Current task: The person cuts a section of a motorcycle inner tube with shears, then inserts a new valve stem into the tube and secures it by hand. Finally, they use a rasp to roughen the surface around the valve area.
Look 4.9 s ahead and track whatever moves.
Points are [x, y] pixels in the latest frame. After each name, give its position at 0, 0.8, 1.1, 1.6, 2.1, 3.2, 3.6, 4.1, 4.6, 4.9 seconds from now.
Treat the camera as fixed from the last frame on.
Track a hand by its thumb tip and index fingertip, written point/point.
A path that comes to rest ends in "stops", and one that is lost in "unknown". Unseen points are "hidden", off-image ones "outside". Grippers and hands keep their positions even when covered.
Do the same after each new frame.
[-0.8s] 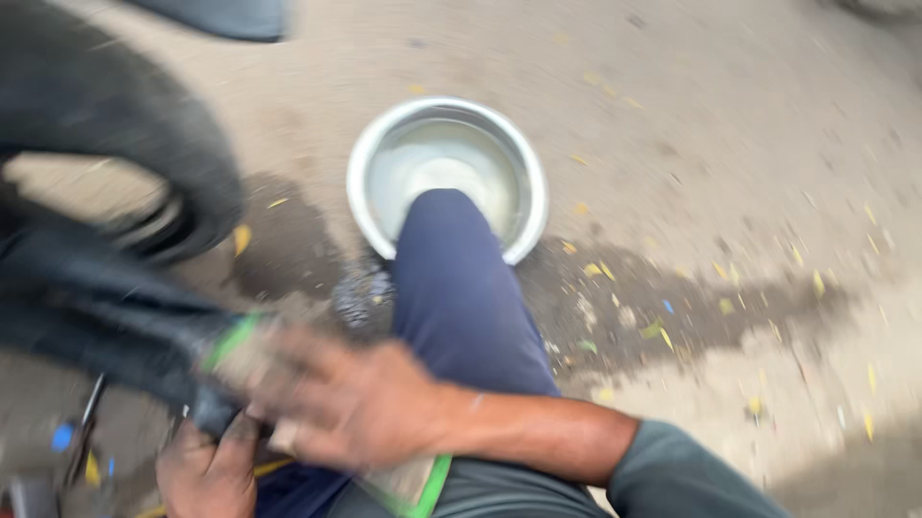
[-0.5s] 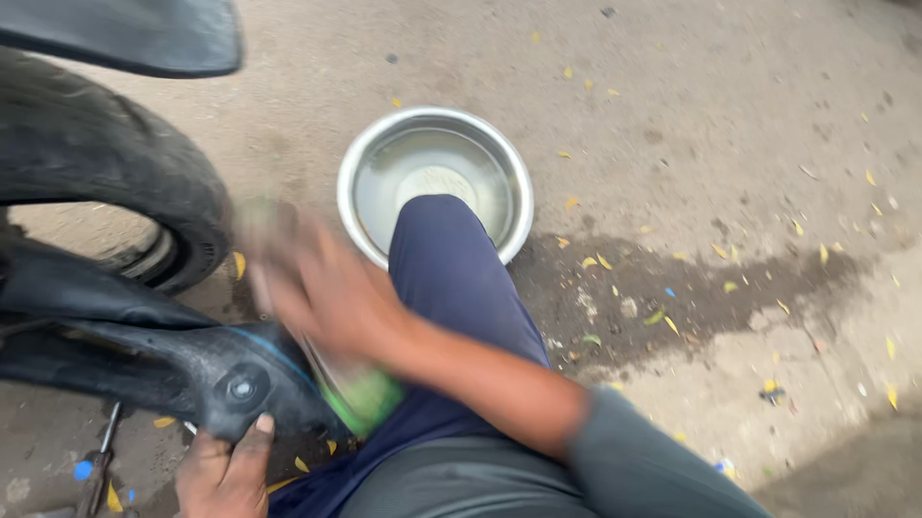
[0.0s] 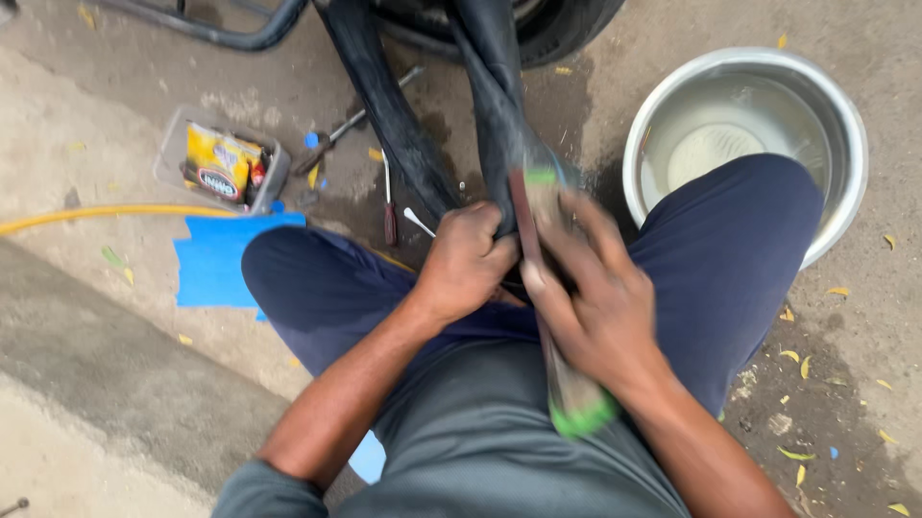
green-edged rasp block: [559, 299] [543, 289] [634, 201] [559, 288] [562, 170] [563, 249] [563, 263] [598, 123] [639, 87] [588, 176]
black rubber inner tube: [498, 137] [499, 131] [509, 143] [505, 132] [503, 137] [510, 130] [501, 125] [519, 129] [525, 144] [517, 141]
left hand: [522, 240]/[499, 241] [516, 248]/[503, 222] [507, 246]/[501, 223] [515, 241]/[505, 224] [516, 256]/[504, 226] [527, 244]/[520, 219] [515, 251]/[509, 225] [528, 244]/[526, 222] [529, 245]/[518, 225] [523, 245]/[516, 226]
right hand: [552, 221]/[561, 172] [542, 216]/[554, 174] [600, 163]/[628, 115] [553, 198]/[571, 148] [558, 149]/[574, 105] [565, 173]/[587, 129] [560, 197]/[576, 149] [601, 104]/[626, 61] [650, 63]/[680, 13] [579, 154]/[595, 113]

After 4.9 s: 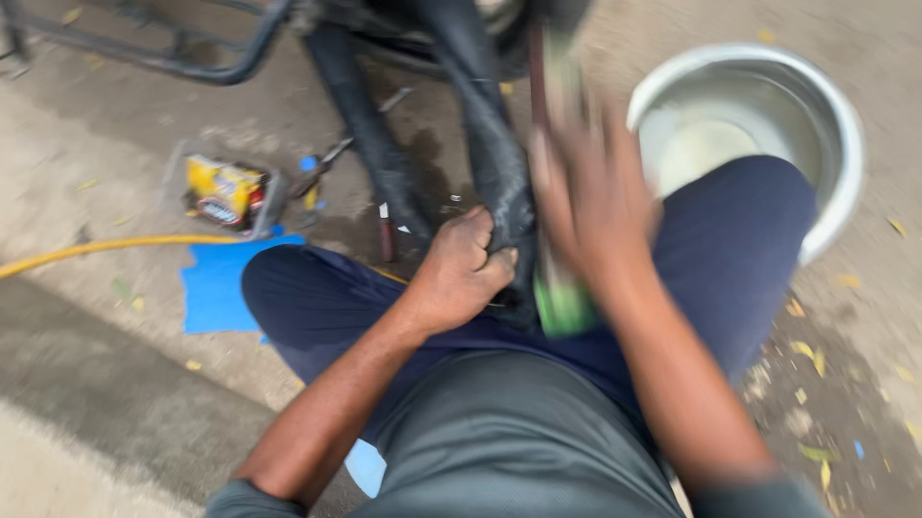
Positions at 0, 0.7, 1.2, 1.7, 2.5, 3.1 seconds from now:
green-edged rasp block: [562, 180] [574, 245] [542, 264] [573, 153] [552, 221] [601, 160]
black rubber inner tube: [494, 151] [478, 155] [473, 160] [501, 156] [489, 152] [473, 152]
left hand: [507, 252]/[499, 233] [480, 251]/[479, 221] [489, 254]/[489, 235] [529, 259]/[508, 259] [514, 261]/[503, 252] [493, 258]/[489, 242]
right hand: [551, 160]/[564, 119] [546, 181]/[560, 131] [525, 204]/[541, 164] [572, 135]/[589, 104] [546, 172]/[567, 143] [563, 134]/[585, 98]

